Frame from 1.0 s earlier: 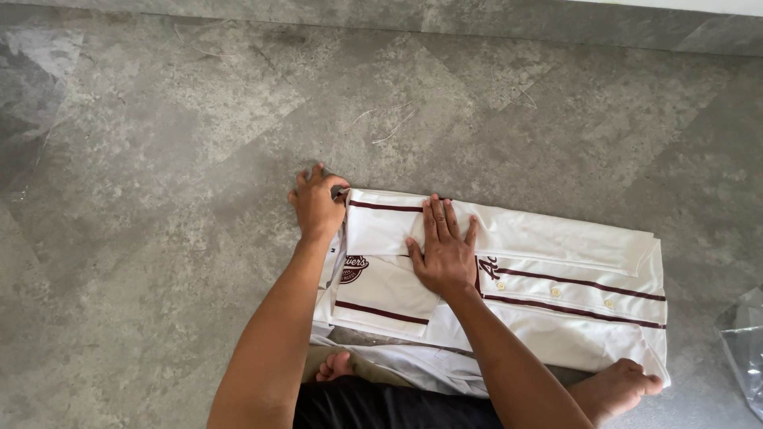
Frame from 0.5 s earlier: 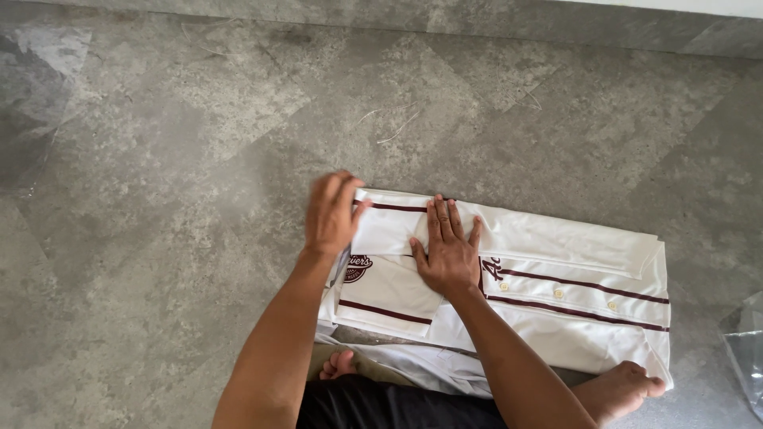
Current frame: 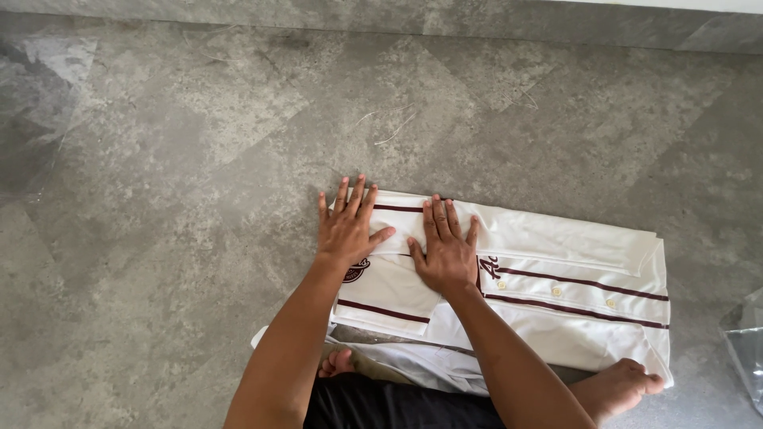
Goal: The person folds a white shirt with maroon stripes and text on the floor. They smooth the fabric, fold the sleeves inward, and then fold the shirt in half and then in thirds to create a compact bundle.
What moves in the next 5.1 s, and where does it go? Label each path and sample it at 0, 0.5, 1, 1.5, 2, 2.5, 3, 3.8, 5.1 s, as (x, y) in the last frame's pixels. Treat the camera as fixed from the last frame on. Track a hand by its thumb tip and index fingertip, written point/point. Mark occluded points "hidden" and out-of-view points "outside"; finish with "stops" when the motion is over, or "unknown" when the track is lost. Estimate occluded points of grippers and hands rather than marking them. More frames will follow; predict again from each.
white jersey with maroon stripes: (495, 280) (495, 280) (490, 279) (495, 280) (499, 279) (507, 278) (505, 276) (484, 267) (487, 274)
left hand: (395, 230)/(374, 188) (396, 232)/(380, 189) (395, 232)/(379, 188) (465, 245)/(482, 209) (629, 320)/(633, 307) (657, 266)/(676, 272) (646, 238)/(642, 244) (597, 221)/(603, 227) (626, 308)/(639, 274)

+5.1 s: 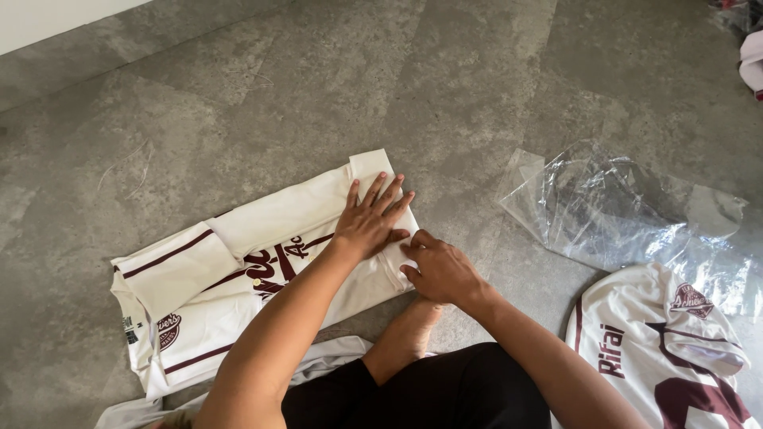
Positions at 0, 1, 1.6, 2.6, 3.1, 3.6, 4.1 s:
white jersey with maroon stripes: (272, 272) (266, 277) (290, 261) (255, 279) (256, 271) stops
left hand: (409, 232)/(411, 195) (375, 184)/(384, 181) (360, 165)/(366, 169) (207, 256)/(215, 246) (215, 261)/(215, 255) (181, 265)/(179, 261) (198, 257)/(145, 249)
right hand: (405, 270)/(403, 253) (420, 263)/(428, 255) (421, 262)/(414, 248) (288, 325)/(282, 318) (290, 325)/(288, 314) (251, 343)/(242, 339) (253, 340)/(245, 336)

